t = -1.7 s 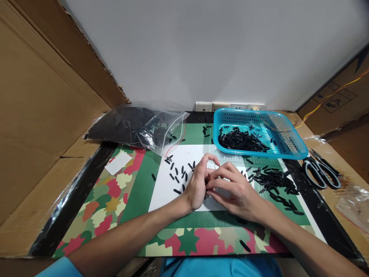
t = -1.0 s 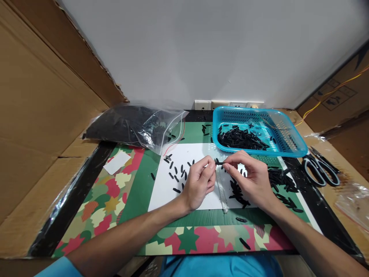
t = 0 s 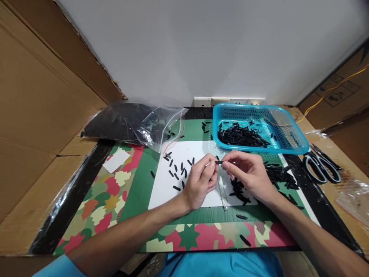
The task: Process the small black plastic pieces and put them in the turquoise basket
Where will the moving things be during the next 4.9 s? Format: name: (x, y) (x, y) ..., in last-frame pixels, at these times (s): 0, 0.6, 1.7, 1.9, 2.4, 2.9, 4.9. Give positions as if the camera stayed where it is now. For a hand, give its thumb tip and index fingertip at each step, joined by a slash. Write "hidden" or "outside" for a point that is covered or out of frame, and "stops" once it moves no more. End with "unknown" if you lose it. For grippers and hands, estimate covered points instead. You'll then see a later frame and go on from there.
right hand: (222, 163)/(222, 166) (223, 162)/(226, 176) (223, 168)/(219, 166) stops

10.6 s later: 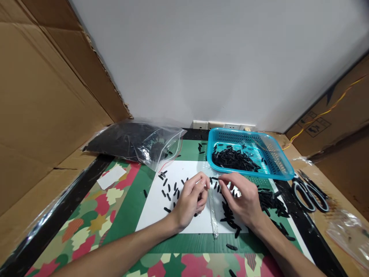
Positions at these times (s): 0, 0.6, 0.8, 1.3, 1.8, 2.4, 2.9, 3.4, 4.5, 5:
small black plastic piece: hidden hidden hidden hidden (213, 184) (210, 185) (211, 184) (212, 184) (215, 190) (218, 193)
left hand: (207, 177)/(208, 189) (195, 174)/(209, 178) (197, 177)/(212, 181) (207, 178)/(212, 189) (212, 182)/(207, 192) (209, 181)/(204, 192) (208, 180)/(204, 190) (208, 181)/(206, 191) (214, 189)/(214, 199) (216, 193)/(215, 202)
right hand: (221, 183)/(217, 183) (204, 205)/(195, 205) (198, 216)/(195, 209) (209, 196)/(207, 200) (217, 181)/(215, 185) (213, 188)/(213, 186) (213, 188)/(212, 187) (215, 187)/(214, 187) (217, 192)/(217, 202) (219, 194)/(218, 208)

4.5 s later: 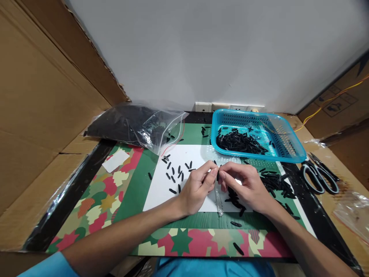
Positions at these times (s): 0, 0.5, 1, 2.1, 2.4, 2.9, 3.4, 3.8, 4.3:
left hand: (217, 171)/(216, 181) (219, 175)/(218, 184) (218, 169)/(215, 179) (220, 175)/(218, 183) (221, 177)/(218, 187) (216, 168)/(214, 176) (215, 166)/(212, 174) stops
right hand: (219, 174)/(219, 184) (222, 176)/(220, 189) (218, 176)/(218, 187) (220, 177)/(220, 188) (219, 180)/(223, 192) (216, 173)/(218, 183) (219, 172)/(220, 173) (218, 174)/(221, 170) (221, 169)/(221, 167)

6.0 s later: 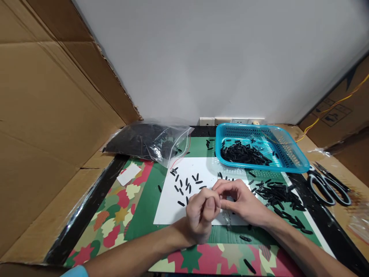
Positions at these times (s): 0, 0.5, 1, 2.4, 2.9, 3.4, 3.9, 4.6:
right hand: (212, 205)/(212, 206) (211, 193)/(211, 197) (228, 178)/(228, 183) (227, 176)/(225, 177) (227, 177)/(226, 176) (227, 177)/(226, 177) (227, 176)/(226, 177) (226, 199)/(218, 203)

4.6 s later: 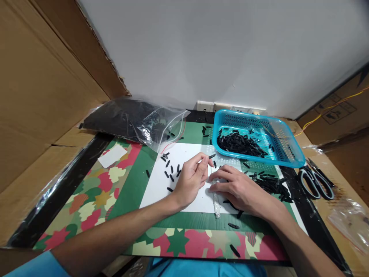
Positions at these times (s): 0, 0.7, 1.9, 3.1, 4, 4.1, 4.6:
slim white craft knife: (215, 196) (213, 201) (253, 173) (245, 190) (258, 174) (254, 172) (214, 195)
left hand: (210, 158)/(212, 167) (210, 155)/(215, 161) (211, 161)/(217, 165) (216, 167)/(215, 180) (214, 161)/(217, 168) (214, 161)/(216, 168) (211, 161)/(213, 168)
right hand: (217, 189)/(209, 193) (212, 200)/(215, 203) (244, 170)/(253, 170) (224, 175)/(217, 173) (231, 164)/(233, 170) (228, 166)/(230, 169) (215, 180)/(213, 183)

